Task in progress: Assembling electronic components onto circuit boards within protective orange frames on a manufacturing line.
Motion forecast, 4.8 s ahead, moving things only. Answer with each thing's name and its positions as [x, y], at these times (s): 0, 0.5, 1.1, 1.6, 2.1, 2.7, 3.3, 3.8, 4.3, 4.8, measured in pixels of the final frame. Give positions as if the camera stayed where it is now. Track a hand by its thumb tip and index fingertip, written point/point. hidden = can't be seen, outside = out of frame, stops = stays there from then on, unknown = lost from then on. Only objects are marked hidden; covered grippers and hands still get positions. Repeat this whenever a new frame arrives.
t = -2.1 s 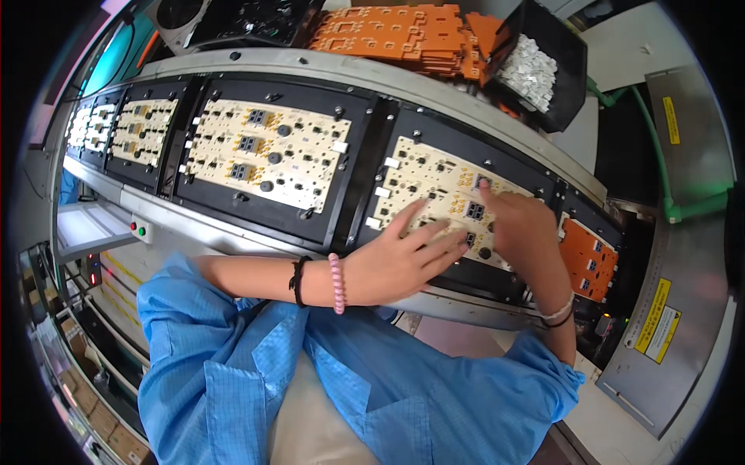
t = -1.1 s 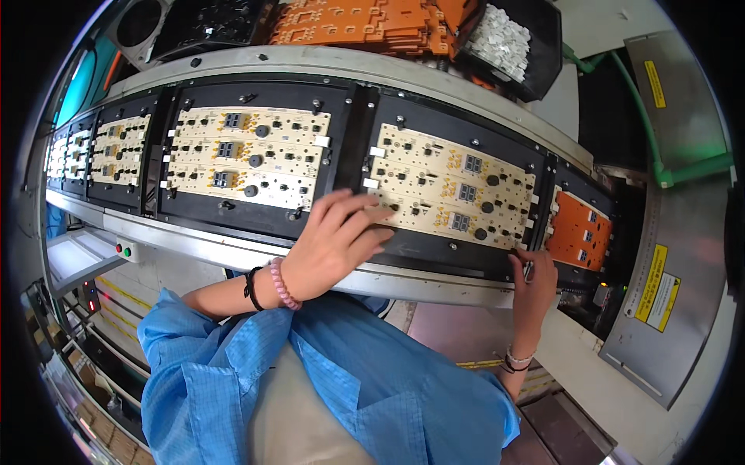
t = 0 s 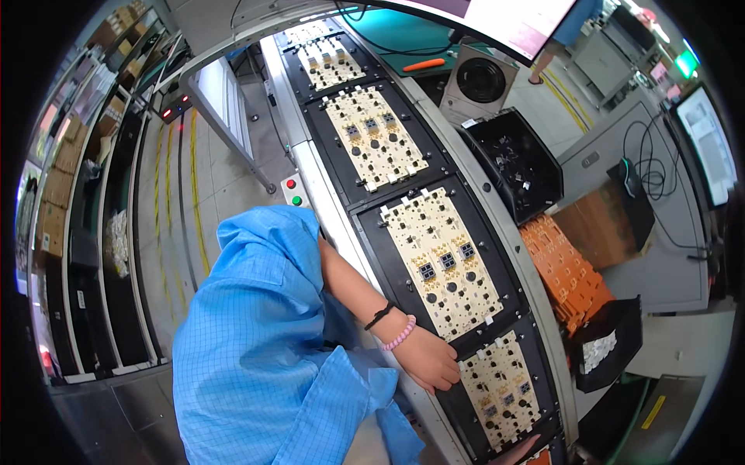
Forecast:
orange perforated cover plate: [561, 265] [561, 265] [561, 265] [584, 327] [598, 365] [511, 424] [545, 438] [522, 420] [510, 393] [509, 392]
left hand: [432, 394]/[437, 379] [440, 387]/[435, 370] [454, 399]/[461, 395] [443, 408]/[448, 403] [452, 401]/[464, 398] [488, 413]/[543, 397] [451, 462]/[526, 398] [458, 401]/[530, 377] [460, 377]/[526, 354] [452, 383]/[513, 348]
right hand: [533, 428]/[536, 423] [529, 421]/[522, 406] [540, 417]/[539, 402] [559, 336]/[596, 295] [584, 395]/[596, 372] [529, 427]/[502, 413] [487, 446]/[483, 409] [542, 446]/[558, 433] [492, 417]/[529, 401] [491, 419]/[525, 403]

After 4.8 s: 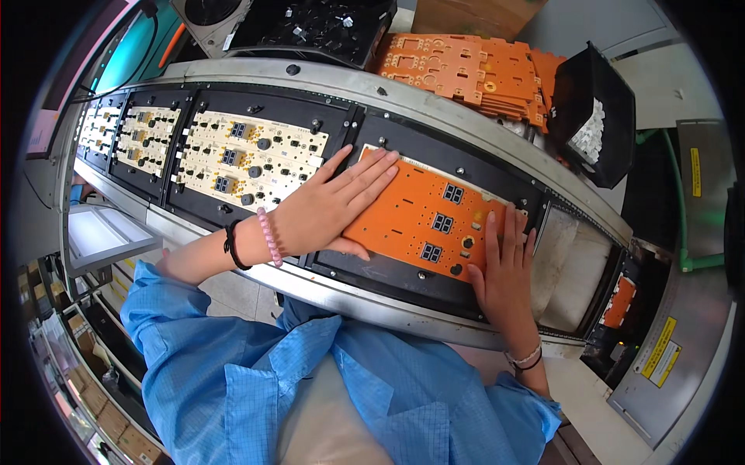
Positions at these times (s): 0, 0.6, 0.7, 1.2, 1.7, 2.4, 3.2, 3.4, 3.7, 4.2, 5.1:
orange perforated cover plate: [436, 220] [437, 222] [438, 223] [437, 222] [440, 224] [445, 228] [462, 231] [466, 215] [426, 208] [252, 168] [220, 78]
left hand: [364, 260]/[391, 166] [358, 250]/[392, 160] [358, 250]/[397, 156] [351, 256]/[391, 161] [355, 257]/[393, 165] [380, 262]/[434, 176] [386, 262]/[449, 170] [376, 261]/[420, 140] [342, 262]/[360, 129] [255, 253]/[222, 117] [217, 165]/[201, 51]
right hand: [470, 262]/[493, 214] [473, 285]/[495, 208] [473, 285]/[497, 209] [470, 287]/[490, 212] [471, 271]/[482, 218] [469, 288]/[503, 203] [486, 294]/[521, 208] [496, 288]/[534, 230] [462, 271]/[472, 223] [480, 246]/[491, 192] [474, 105]/[429, 86]

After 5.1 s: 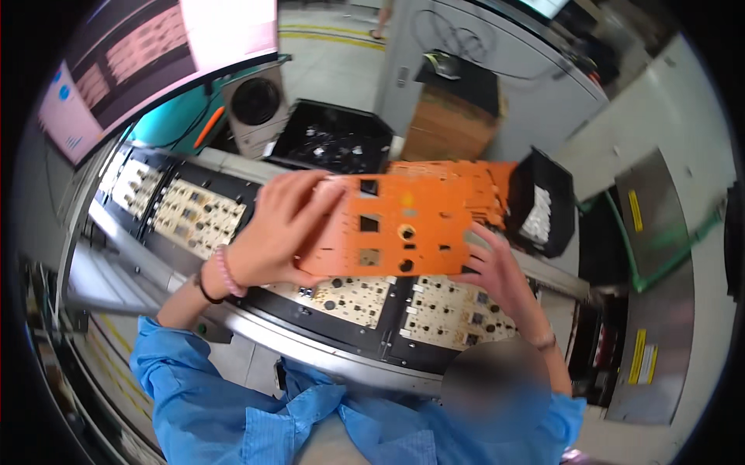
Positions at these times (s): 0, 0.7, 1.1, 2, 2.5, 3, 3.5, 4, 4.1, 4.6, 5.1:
orange perforated cover plate: [390, 226] [568, 185] [560, 185] stops
orange perforated cover plate: hidden [420, 180] [420, 180] [418, 183] [432, 158] [446, 239] [455, 279] [428, 301] [426, 300] [420, 299] [324, 283]
black carrier tray with cream circuit board: [463, 316] [463, 316] [463, 316] [463, 316] [463, 316] [463, 316] [463, 316] [463, 316] [463, 316] [463, 316] [486, 322]
left hand: [327, 275]/[337, 185] [325, 164]/[326, 157] [383, 164]/[387, 156] [403, 206]/[417, 149] [435, 208]/[421, 85] [386, 289]/[408, 249] [436, 233]/[440, 219] [464, 278]/[458, 258] [462, 275]/[457, 258] [449, 269]/[446, 251] [346, 241]/[346, 228]
right hand: [498, 244]/[466, 230] [593, 209]/[584, 203] [580, 205]/[572, 211] [593, 245]/[592, 235] [565, 244]/[557, 227] [506, 282]/[503, 255] [489, 369]/[481, 324] [489, 318]/[476, 297] [485, 317]/[472, 299] [495, 317]/[478, 297] [551, 307]/[530, 302]

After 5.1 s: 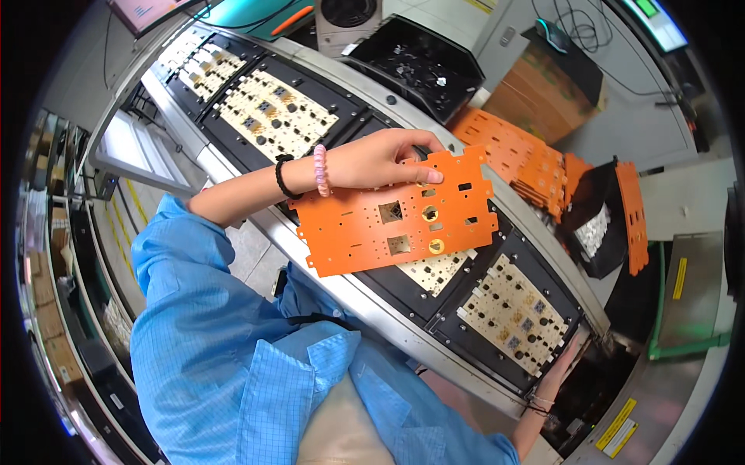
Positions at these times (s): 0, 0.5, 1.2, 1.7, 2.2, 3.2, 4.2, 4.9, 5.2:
orange perforated cover plate: [396, 214] [359, 203] [414, 249] [434, 255] [499, 302] [605, 300] [569, 244] stops
black carrier tray with cream circuit board: [514, 315] [519, 315] [489, 287] [475, 278] [469, 276] [491, 292] stops
left hand: [440, 180]/[440, 167] [409, 162]/[409, 153] [430, 209]/[425, 190] [442, 221]/[442, 196] [510, 268]/[510, 248] [548, 201]/[545, 188] [510, 216]/[516, 213] [495, 254]/[498, 251] [494, 258]/[496, 255]
right hand: [576, 332]/[561, 317] [576, 317]/[560, 302] [553, 309]/[538, 295] [549, 304]/[534, 292] [542, 296]/[520, 283] [595, 295]/[608, 276] [585, 215]/[590, 203] [530, 172]/[535, 171] [549, 192]/[550, 186]

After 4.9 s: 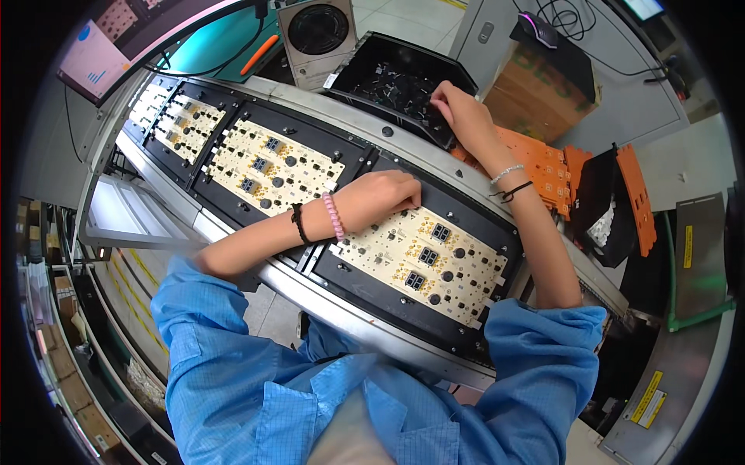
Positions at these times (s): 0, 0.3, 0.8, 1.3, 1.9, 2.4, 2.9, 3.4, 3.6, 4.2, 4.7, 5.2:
orange perforated cover plate: [518, 163] [518, 163] [518, 163] [518, 163] [518, 163] [518, 163] [518, 163] [518, 163] [518, 163] [518, 163] [518, 163] [483, 135]
left hand: [411, 206]/[412, 200] [409, 210]/[411, 206] [386, 105]/[389, 97] [387, 79]/[388, 79] [381, 254]/[405, 243] [385, 266]/[401, 255] [354, 241]/[370, 202] [343, 276]/[354, 226] [333, 297]/[342, 243] [397, 337]/[425, 290] [407, 331]/[422, 286] [383, 319]/[408, 292]
right hand: [432, 103]/[439, 101] [451, 108]/[452, 102] [410, 234]/[397, 210] [434, 223]/[425, 184] [474, 246]/[463, 230] [492, 265]/[483, 245] [511, 314]/[506, 282] [498, 337]/[490, 306] [499, 355]/[496, 328] [457, 303]/[445, 263] [467, 269]/[453, 246] [465, 161]/[479, 102]

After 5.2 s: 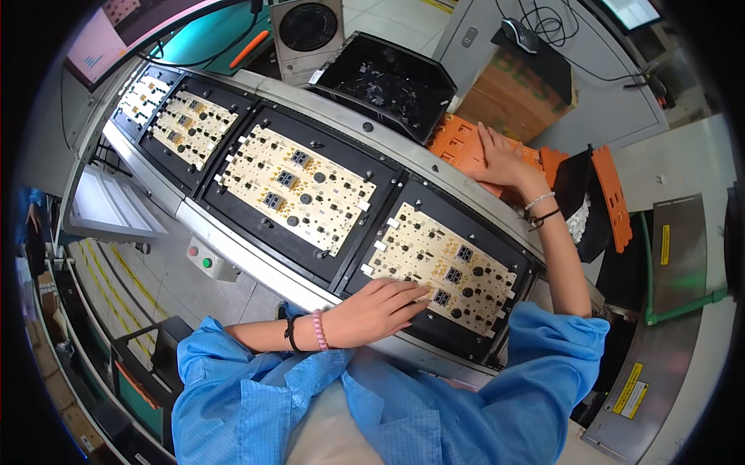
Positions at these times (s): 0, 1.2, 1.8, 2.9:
orange perforated cover plate: [483, 153] [507, 175] [412, 311] [447, 276]
left hand: [404, 322]/[428, 299] [418, 277]/[425, 213] [405, 268]/[432, 266] [384, 310]/[422, 264]
right hand: [465, 177]/[481, 122] [558, 218]/[546, 207] [441, 343]/[455, 288] [452, 330]/[470, 272]

